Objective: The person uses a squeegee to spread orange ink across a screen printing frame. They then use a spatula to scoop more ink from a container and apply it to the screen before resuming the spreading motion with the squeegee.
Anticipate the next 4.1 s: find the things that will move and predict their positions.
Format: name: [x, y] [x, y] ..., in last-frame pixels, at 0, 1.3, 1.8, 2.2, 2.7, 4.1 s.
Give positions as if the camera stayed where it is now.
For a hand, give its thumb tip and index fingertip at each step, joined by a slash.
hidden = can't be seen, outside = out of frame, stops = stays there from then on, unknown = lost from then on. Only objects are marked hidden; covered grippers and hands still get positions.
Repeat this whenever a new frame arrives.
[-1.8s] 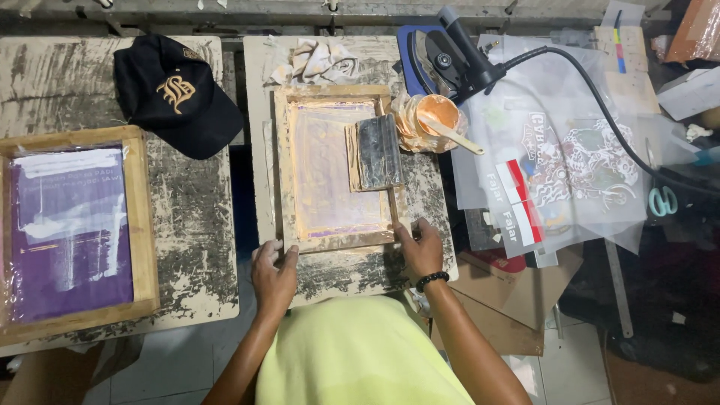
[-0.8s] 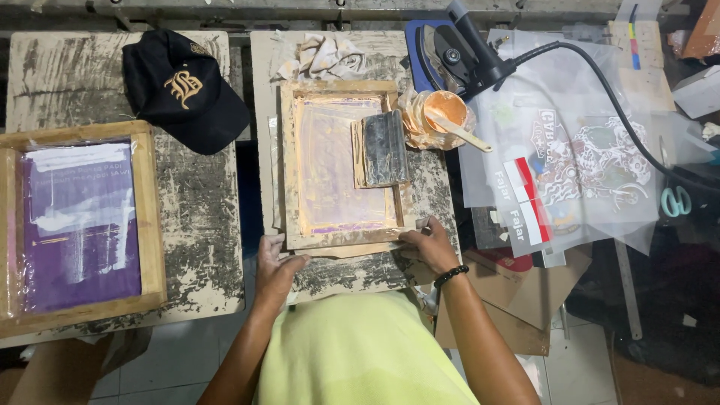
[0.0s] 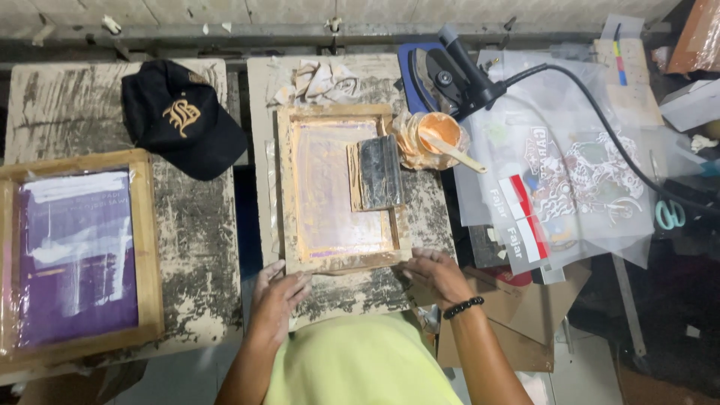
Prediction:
ink-stained squeegee: [376, 173] [374, 172] [369, 153] [338, 154] [345, 167] [339, 139]
left hand: [295, 272]/[282, 262] [316, 231]/[312, 221] stops
right hand: [413, 262]/[413, 253] [377, 182]/[401, 169] [376, 165]/[390, 155] [360, 161]/[357, 158] [369, 172]/[366, 168] [357, 151]/[358, 150]

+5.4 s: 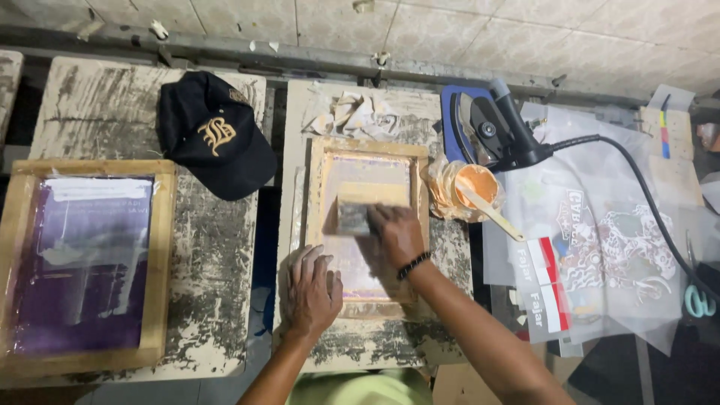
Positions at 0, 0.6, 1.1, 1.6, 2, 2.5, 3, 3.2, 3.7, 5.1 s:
ink-stained squeegee: [362, 218] [364, 177] [369, 213] [368, 201] [359, 204] [365, 199] [368, 171] [366, 179] [370, 234] [353, 253]
left hand: [336, 271]/[331, 258] [336, 271]/[330, 256] [334, 270]/[329, 257] [333, 271]/[331, 259] [335, 271]/[329, 256] [331, 272]/[329, 257] [332, 273]/[329, 257] [330, 271]/[331, 257] [333, 273]/[329, 256] [323, 278]/[324, 257]
right hand: [371, 230]/[369, 204] [383, 179]/[371, 170] [385, 219]/[383, 217] [385, 206]/[379, 200] [370, 209]/[363, 198] [379, 205]/[373, 198] [388, 186]/[388, 181] [386, 185]/[381, 184] [389, 244]/[388, 240] [377, 256]/[374, 253]

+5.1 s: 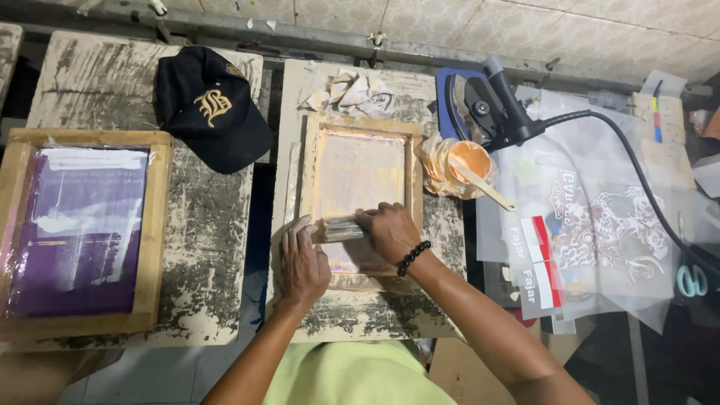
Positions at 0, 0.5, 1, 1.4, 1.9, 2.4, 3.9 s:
ink-stained squeegee: [348, 230] [356, 210] [361, 159] [361, 228] [360, 211] [352, 169] [357, 205]
right hand: [371, 232]/[368, 230] [373, 211]/[369, 209] [380, 168]/[381, 166] [381, 234]/[383, 233] [379, 210]/[377, 213] [367, 174]/[363, 166] [376, 212]/[376, 212]

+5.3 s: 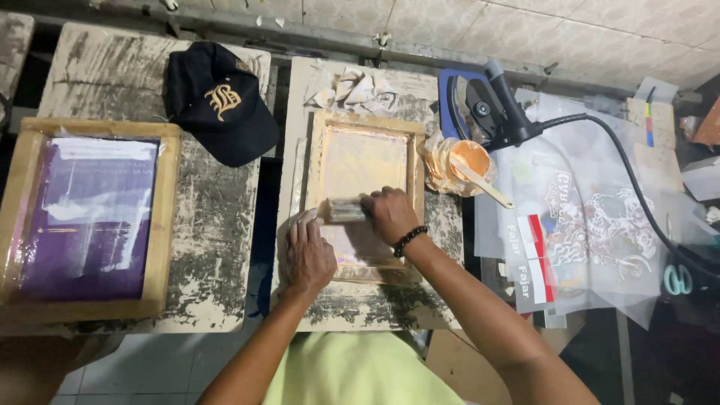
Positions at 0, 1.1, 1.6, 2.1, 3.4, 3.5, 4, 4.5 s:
ink-stained squeegee: [352, 210] [370, 148] [365, 232] [361, 207] [360, 193] [361, 209] [367, 165] [365, 194]
right hand: [372, 215]/[373, 218] [386, 153]/[385, 155] [384, 234]/[386, 234] [380, 211]/[376, 209] [373, 203]/[370, 199] [377, 211]/[376, 213] [383, 175]/[383, 175] [382, 205]/[380, 202]

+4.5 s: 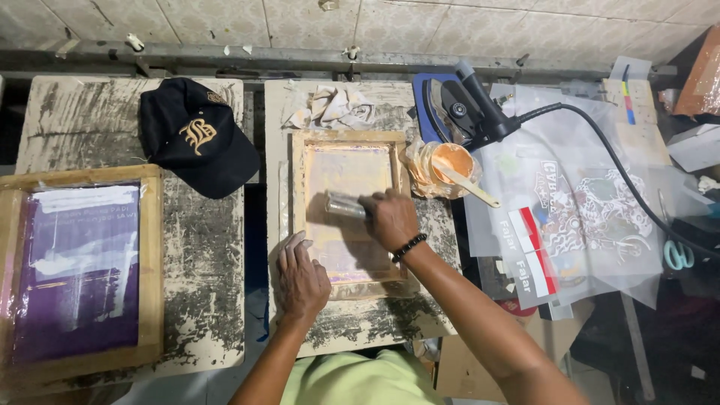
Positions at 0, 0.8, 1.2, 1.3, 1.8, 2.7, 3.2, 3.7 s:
ink-stained squeegee: [350, 207] [330, 165] [348, 248] [347, 218] [352, 212] [353, 243] [379, 219] [397, 212]
right hand: [369, 217]/[366, 214] [351, 173]/[349, 171] [367, 248]/[368, 249] [366, 222]/[366, 224] [371, 211]/[370, 212] [377, 247]/[376, 249] [390, 237]/[392, 217] [392, 212]/[409, 196]

